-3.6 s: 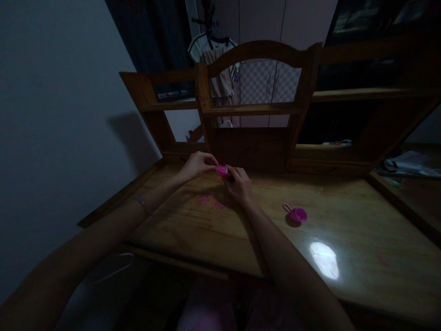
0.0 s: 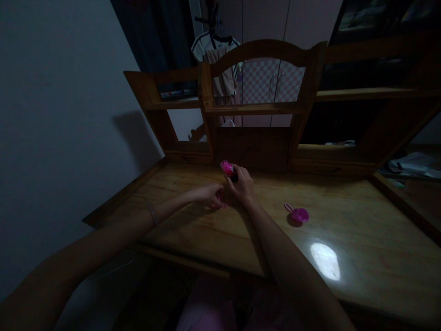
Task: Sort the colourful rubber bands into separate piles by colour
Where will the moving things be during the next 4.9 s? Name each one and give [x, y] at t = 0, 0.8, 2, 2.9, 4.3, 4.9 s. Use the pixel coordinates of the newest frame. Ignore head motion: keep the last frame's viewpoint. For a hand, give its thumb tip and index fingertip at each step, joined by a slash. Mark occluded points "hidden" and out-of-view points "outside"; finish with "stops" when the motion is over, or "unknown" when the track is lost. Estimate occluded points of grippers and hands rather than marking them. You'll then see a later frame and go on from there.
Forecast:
bunch of pink rubber bands: [218, 204] [211, 191] [219, 168] [223, 167] hidden hidden
left hand: [224, 207]/[222, 199] [212, 192]/[212, 191] [220, 168]/[221, 167] stops

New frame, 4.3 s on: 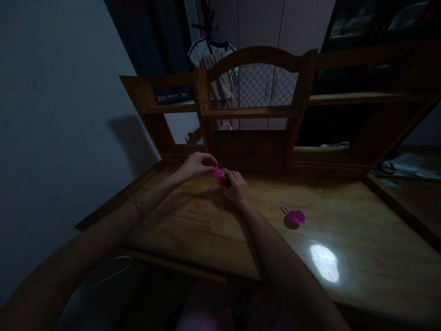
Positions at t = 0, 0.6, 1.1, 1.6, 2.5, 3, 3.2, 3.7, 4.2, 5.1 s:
small clump of pink rubber bands: hidden hidden [215, 189] [215, 189] [214, 192] [213, 196] [212, 188] [214, 169] [218, 169] [221, 170]
left hand: [218, 169]/[218, 166] [219, 169]/[217, 168] [215, 173]/[217, 168] [212, 187]/[219, 184] [211, 196]/[217, 195] [209, 197]/[214, 197] [211, 189]/[214, 188] [216, 168]/[216, 168] [216, 170]/[219, 168] [219, 168]/[220, 167]
right hand: [222, 182]/[223, 169] [222, 181]/[223, 168] [222, 181]/[222, 168] [228, 178]/[231, 166] [226, 179]/[229, 166] [226, 179]/[229, 166] [225, 179]/[228, 166] [223, 181]/[224, 168] stops

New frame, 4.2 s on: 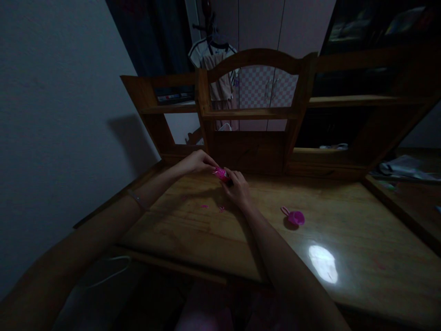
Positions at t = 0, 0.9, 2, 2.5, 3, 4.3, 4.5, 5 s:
left hand: [216, 171]/[219, 169] [219, 169]/[220, 168] [218, 167]/[221, 158] [220, 170]/[222, 163] [217, 167]/[222, 161] [205, 207]/[209, 204] [206, 207]/[207, 206] [218, 209]/[220, 208]

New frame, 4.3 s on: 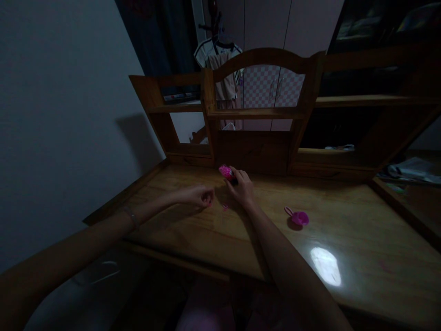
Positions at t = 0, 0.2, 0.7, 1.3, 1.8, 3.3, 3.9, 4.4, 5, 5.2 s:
pink rubber band: [209, 200] [208, 200] hidden hidden [211, 171] hidden hidden hidden hidden hidden
pink rubber band: [225, 208] [225, 208] [225, 208] [224, 210] [212, 171] hidden hidden hidden hidden hidden
left hand: [208, 205]/[212, 203] [209, 205]/[211, 204] [221, 207]/[223, 207] [224, 211]/[227, 210] [213, 175]/[213, 170] [221, 169]/[229, 163] [222, 165]/[225, 163] [220, 163]/[227, 168] [223, 163]/[229, 169] [222, 160]/[227, 169]

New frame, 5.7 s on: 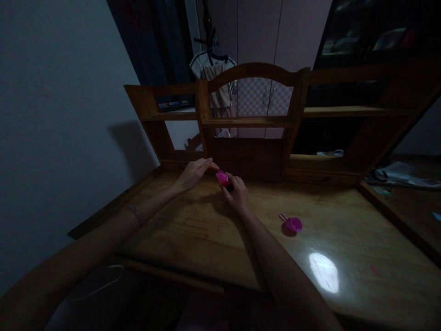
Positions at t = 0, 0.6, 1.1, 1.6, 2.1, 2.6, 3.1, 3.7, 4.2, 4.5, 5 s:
rubber band bottle with pink top: [225, 180] [226, 181] [226, 182] [225, 185] [225, 182] [225, 183] [225, 182] [257, 162] [336, 161] [303, 175] [267, 196]
pink lid with loop: [293, 224] [293, 224] [293, 224] [293, 224] [293, 224] [293, 224] [293, 224] [293, 224] [296, 227] [274, 200] [251, 187]
left hand: [211, 160]/[221, 170] [211, 170]/[223, 173] [215, 169]/[223, 176] [217, 166]/[224, 178] [209, 160]/[217, 173] [219, 166]/[222, 178] [217, 164]/[220, 176] [218, 160]/[230, 169] [305, 241]/[308, 222] [284, 202]/[280, 190] [249, 180]/[257, 180]
right hand: [224, 186]/[226, 173] [224, 186]/[227, 173] [223, 187]/[226, 174] [222, 188]/[224, 175] [224, 187]/[226, 174] [222, 187]/[224, 174] [223, 187]/[226, 174] [250, 164]/[258, 159] [326, 169]/[337, 154] [298, 181]/[305, 165] [264, 203]/[262, 183]

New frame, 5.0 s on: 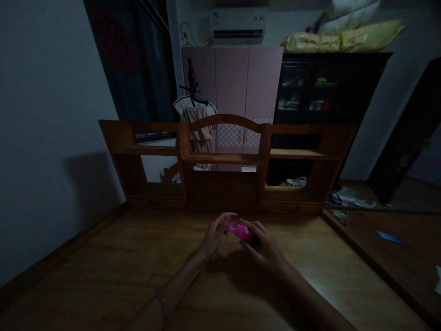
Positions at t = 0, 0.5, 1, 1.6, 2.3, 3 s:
rubber band bottle with pink top: [247, 235] [245, 241] [254, 246] [253, 246] [253, 240] [248, 263]
pink lid with loop: [230, 227] [228, 229] [237, 221] [239, 220] [241, 218] [227, 234]
left hand: [228, 218]/[236, 217] [236, 227]/[241, 217] [236, 232]/[240, 215] [228, 220]/[231, 205] [224, 215]/[225, 210] [240, 225]/[240, 214]
right hand: [245, 244]/[242, 222] [244, 250]/[240, 223] [250, 238]/[250, 236] [249, 238]/[249, 236] [248, 237]/[249, 233] [241, 242]/[234, 259]

